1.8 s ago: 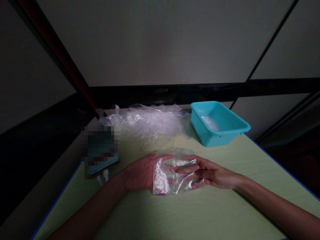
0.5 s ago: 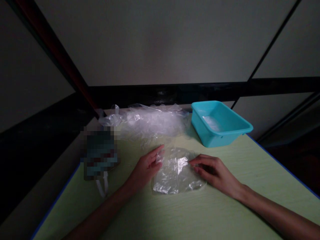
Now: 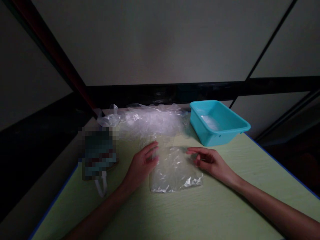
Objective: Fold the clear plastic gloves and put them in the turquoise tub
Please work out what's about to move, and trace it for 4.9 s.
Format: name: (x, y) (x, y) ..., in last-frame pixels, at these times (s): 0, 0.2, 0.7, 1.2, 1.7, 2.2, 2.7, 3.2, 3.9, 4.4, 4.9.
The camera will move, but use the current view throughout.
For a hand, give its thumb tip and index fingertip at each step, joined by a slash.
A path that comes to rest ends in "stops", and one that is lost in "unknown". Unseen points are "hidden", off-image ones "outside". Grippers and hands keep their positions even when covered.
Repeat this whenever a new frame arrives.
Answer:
clear plastic glove: (175, 170) (175, 170) (174, 171) (175, 170) (175, 171) (174, 171) (175, 174) (178, 175) (179, 175) stops
left hand: (161, 158)/(158, 143) (163, 159)/(161, 145) (158, 159)/(158, 146) (149, 169)/(147, 160) (151, 187)/(146, 172) (155, 188)/(146, 169) (155, 194)/(146, 166) (161, 201)/(165, 173) (177, 234)/(183, 187) (164, 206)/(171, 177) (165, 202)/(173, 179)
right hand: (194, 162)/(187, 152) (197, 166)/(187, 156) (193, 166)/(188, 160) (196, 168)/(192, 158) (200, 181)/(199, 167) (197, 181)/(199, 167) (201, 186)/(199, 170) (200, 193)/(192, 172) (197, 235)/(187, 181) (208, 201)/(200, 199) (211, 194)/(204, 194)

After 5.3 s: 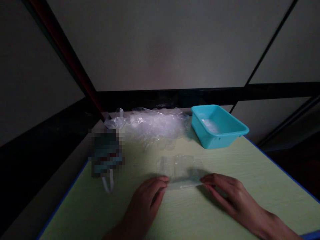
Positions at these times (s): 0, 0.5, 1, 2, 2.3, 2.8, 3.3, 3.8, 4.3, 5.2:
clear plastic glove: (182, 173) (181, 184) (178, 189) (176, 184) (176, 184) (176, 182) stops
left hand: (162, 189)/(168, 190) (156, 167)/(157, 176) (175, 158)/(170, 164) (154, 175)/(159, 174) (153, 175)/(158, 175) (154, 175)/(159, 175) (153, 175)/(159, 175) (153, 175)/(159, 174) (154, 175)/(159, 174) (180, 202)/(185, 198)
right hand: (209, 189)/(201, 190) (205, 176)/(210, 186) (200, 193)/(205, 198) (187, 185)/(179, 158) unknown

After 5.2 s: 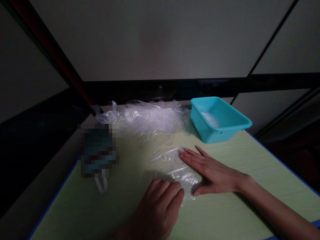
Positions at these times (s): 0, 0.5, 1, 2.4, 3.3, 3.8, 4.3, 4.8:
left hand: (180, 200)/(185, 195) (174, 196)/(178, 197) unknown

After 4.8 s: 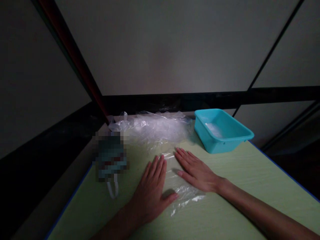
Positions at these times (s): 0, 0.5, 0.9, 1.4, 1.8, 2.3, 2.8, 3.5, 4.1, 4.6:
clear plastic glove: (177, 182) (180, 180) (179, 181) (178, 181) (177, 180) (174, 177) (173, 165) (172, 165) (171, 165) (170, 172)
left hand: (174, 193)/(167, 162) (154, 163)/(162, 169) (157, 163)/(161, 173) (157, 164)/(161, 173) (158, 164)/(161, 174) (154, 165)/(158, 175) (153, 162)/(154, 167) (155, 165)/(150, 161) (155, 166)/(150, 162) (149, 163)/(146, 161)
right hand: (178, 173)/(175, 154) (204, 186)/(205, 189) (207, 195)/(215, 201) (206, 195)/(213, 203) (205, 191)/(198, 193) (200, 182)/(192, 181) (187, 158)/(189, 152) (189, 157)/(187, 150) (189, 157)/(186, 148) (189, 165)/(184, 153)

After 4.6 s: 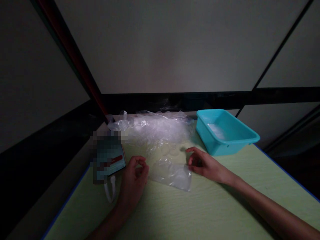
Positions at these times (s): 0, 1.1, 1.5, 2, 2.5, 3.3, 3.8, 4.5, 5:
left hand: (149, 166)/(145, 163) (187, 228)/(194, 187) (188, 230)/(196, 188) (188, 229)/(192, 184) (190, 231)/(193, 184) unknown
right hand: (190, 168)/(185, 155) (202, 189)/(193, 181) (200, 191)/(190, 177) (203, 191)/(193, 180) (203, 191)/(194, 181) (202, 190)/(190, 178) (201, 191)/(191, 179) (202, 187)/(193, 178) (199, 193)/(200, 195)

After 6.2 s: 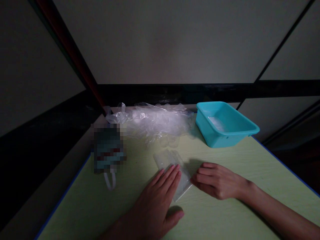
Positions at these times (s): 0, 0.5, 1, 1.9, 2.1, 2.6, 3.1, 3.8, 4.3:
clear plastic glove: (174, 173) (179, 177) (179, 177) (175, 165) (175, 165) (174, 165) (171, 167) stops
left hand: (177, 212)/(184, 177) (176, 213)/(184, 177) (169, 200)/(176, 173) (167, 172)/(158, 152) (166, 172)/(157, 151) (166, 172)/(157, 150) (166, 171)/(156, 150) (167, 186)/(174, 162) (173, 193)/(176, 164)
right hand: (196, 184)/(195, 186) (201, 191)/(198, 191) (198, 183)/(188, 182) (180, 158)/(181, 153) (180, 158)/(181, 151) (181, 149)/(183, 146) (171, 188)/(166, 158) (173, 190)/(169, 156) (174, 190)/(170, 158)

